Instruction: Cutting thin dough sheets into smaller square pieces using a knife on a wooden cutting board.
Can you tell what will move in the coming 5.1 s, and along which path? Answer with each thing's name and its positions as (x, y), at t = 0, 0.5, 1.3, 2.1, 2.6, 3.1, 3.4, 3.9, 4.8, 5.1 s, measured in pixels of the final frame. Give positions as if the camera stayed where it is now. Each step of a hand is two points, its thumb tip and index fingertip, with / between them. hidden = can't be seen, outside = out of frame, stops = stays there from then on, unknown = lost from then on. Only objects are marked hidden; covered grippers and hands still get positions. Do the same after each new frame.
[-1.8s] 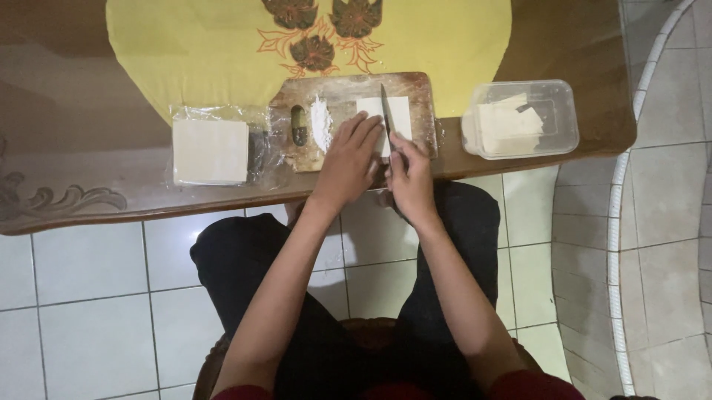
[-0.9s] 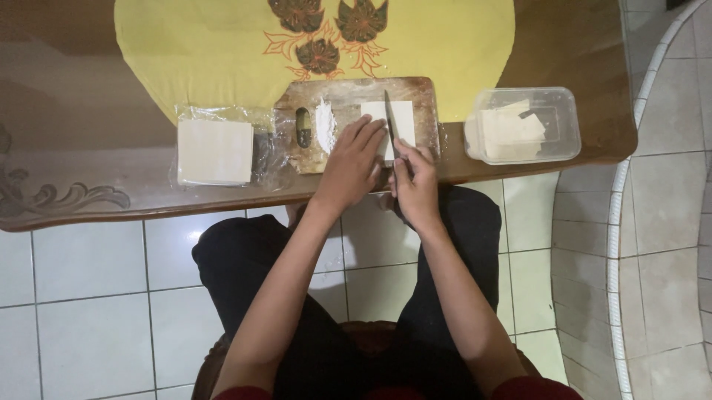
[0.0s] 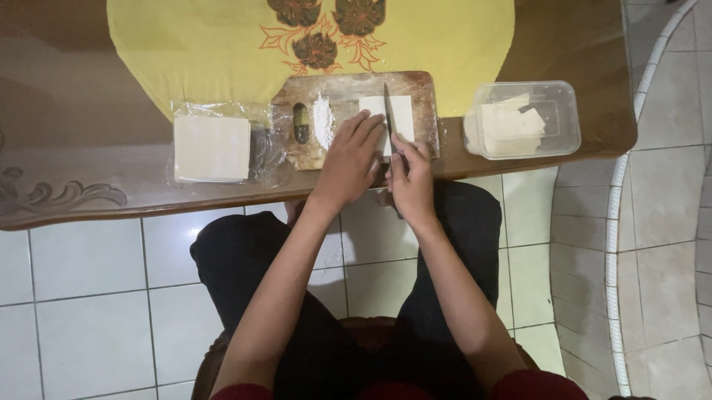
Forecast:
black-handled kitchen knife: (390, 124) (390, 131) (391, 131) (390, 135) (393, 136) (389, 151) (393, 148) (391, 156) (402, 156) (395, 150)
left hand: (378, 156)/(384, 127) (378, 155)/(384, 127) (379, 157)/(384, 127) (381, 176)/(389, 144) (380, 172)/(389, 142) (378, 177)/(382, 146) (378, 171)/(381, 140) (378, 177)/(383, 146) (375, 179)/(382, 136) (379, 174)/(386, 142)
right hand: (396, 155)/(393, 133) (393, 165)/(392, 144) (395, 165)/(393, 143) (389, 163)/(388, 142) (392, 164)/(390, 143) (391, 180)/(389, 159) (392, 177)/(390, 157) (391, 187)/(389, 166) (405, 184)/(400, 164) (399, 182)/(395, 161)

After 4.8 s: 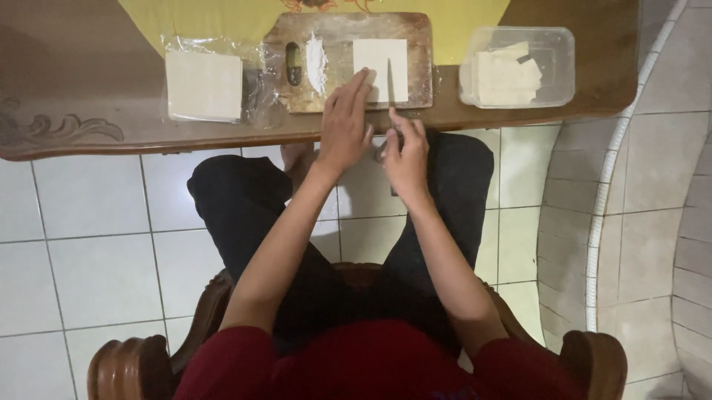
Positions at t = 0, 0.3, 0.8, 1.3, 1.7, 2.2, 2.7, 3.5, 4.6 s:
black-handled kitchen knife: (392, 100) (385, 94) stops
left hand: (366, 125)/(372, 78) (369, 120)/(377, 85) (372, 118)/(376, 89) (373, 121)/(376, 89) (375, 120)/(377, 89) (374, 120)/(376, 89) stops
right hand: (393, 129)/(390, 109) (388, 127)/(385, 106) (386, 126)/(384, 106) (386, 122)/(384, 101) (387, 117)/(383, 95) (389, 117)/(383, 97) (389, 118)/(385, 97) (387, 114)/(383, 97) (385, 121)/(382, 100)

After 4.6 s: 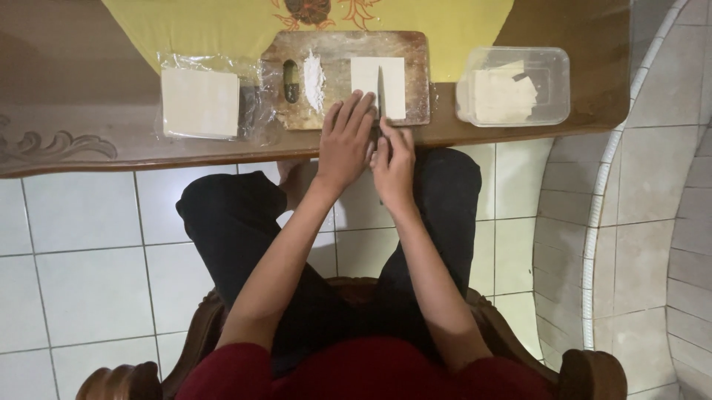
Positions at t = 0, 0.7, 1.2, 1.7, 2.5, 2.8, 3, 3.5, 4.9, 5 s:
black-handled kitchen knife: (382, 108) (381, 99) (380, 99) (380, 119) (399, 107) (407, 102) (393, 96) (404, 100) (419, 93) (426, 92)
pale dough sheet: (378, 88) (378, 88) (378, 88) (378, 88) (378, 88) (378, 88) (378, 88) (382, 86) (369, 73) (384, 76)
pale dough strip: hidden hidden hidden (392, 93) (391, 72) stops
left hand: (373, 132)/(374, 111) (372, 137)/(374, 111) (372, 137)/(373, 112) (371, 132)/(374, 109) (363, 126)/(369, 109) (369, 121)/(366, 110) (377, 117)/(364, 114) (374, 115)/(366, 105) (394, 101)/(373, 64) (395, 98)/(382, 65)
right hand: (383, 139)/(380, 119) (382, 126)/(380, 105) (387, 126)/(383, 107) (382, 154)/(380, 134) (400, 138)/(399, 117) (408, 130)/(408, 110) (392, 126)/(411, 97) (396, 125)/(438, 89) (417, 111)/(462, 83) (423, 111)/(466, 83)

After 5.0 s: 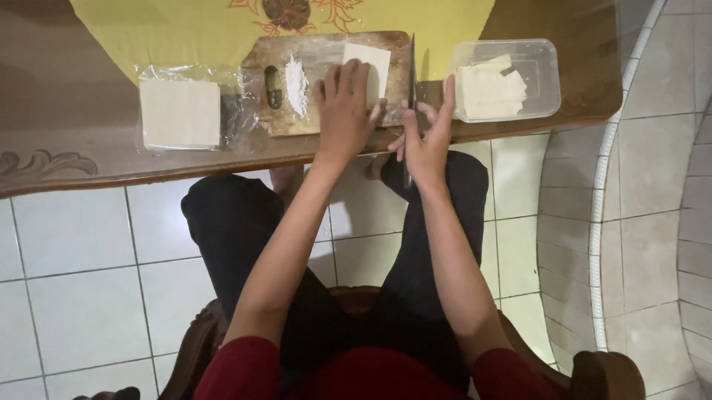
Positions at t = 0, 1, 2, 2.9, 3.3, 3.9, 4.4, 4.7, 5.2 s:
black-handled kitchen knife: (412, 89) (416, 91) (414, 96) (406, 103) (404, 102) (399, 105) (409, 103) stops
pale dough sheet: (363, 70) (377, 94) (376, 95) stops
left hand: (382, 99)/(366, 66) (366, 123)/(383, 84) (373, 111)/(374, 83) (376, 108)/(372, 87) (376, 109)/(371, 88) (376, 109)/(372, 90) stops
right hand: (410, 109)/(452, 77) (417, 112)/(446, 80) (410, 117)/(433, 83) (416, 123)/(408, 106) (414, 126)/(408, 106) (412, 129)/(404, 109) (408, 139)/(414, 101) (411, 141)/(416, 101) (411, 139)/(419, 115)

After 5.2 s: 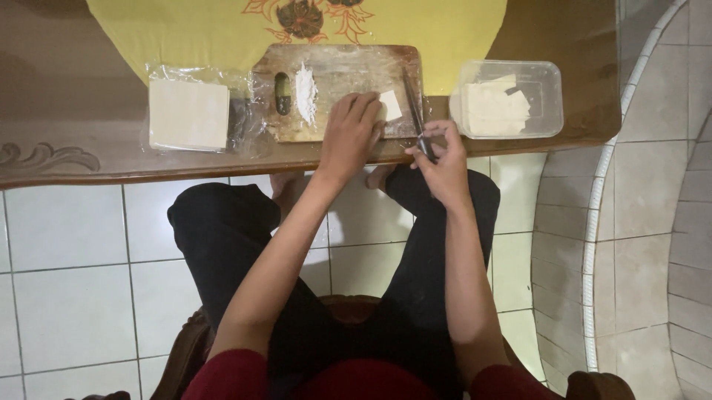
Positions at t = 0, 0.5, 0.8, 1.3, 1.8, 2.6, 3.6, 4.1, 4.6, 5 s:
black-handled kitchen knife: (415, 116) (423, 115) (423, 115) (391, 122) (415, 116) (419, 116) (411, 119) (379, 124) stops
left hand: (383, 124)/(379, 107) (385, 121)/(383, 89) (367, 129)/(364, 102) (358, 136)/(361, 124) (358, 134)/(360, 124) (356, 128)/(360, 121) (358, 129)/(364, 118) (359, 133)/(370, 119) (366, 143)/(373, 118) (376, 147)/(370, 116)
right hand: (417, 152)/(426, 129) (424, 150)/(432, 123) (425, 147)/(434, 117) (397, 153)/(395, 124) (419, 147)/(421, 121) (421, 146)/(420, 119) (413, 147)/(422, 113) (384, 156)/(379, 130) stops

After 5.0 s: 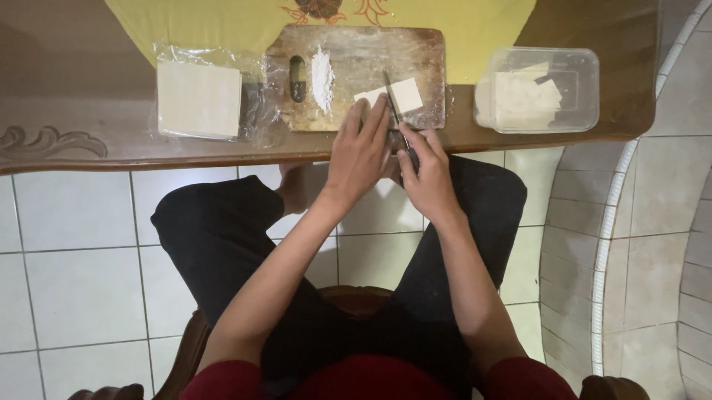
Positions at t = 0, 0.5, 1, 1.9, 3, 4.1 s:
black-handled kitchen knife: (397, 114) (397, 115) (397, 115) (397, 115) (390, 98) (440, 121)
left hand: (392, 139)/(388, 107) (388, 141)/(388, 106) (384, 141)/(388, 108) (379, 138)/(386, 108) (381, 140)/(390, 109) (370, 135)/(374, 105)
right hand: (402, 149)/(400, 123) (403, 151)/(400, 124) (405, 152)/(402, 125) (402, 149)/(399, 122) (393, 134)/(391, 108) (434, 153)/(443, 124)

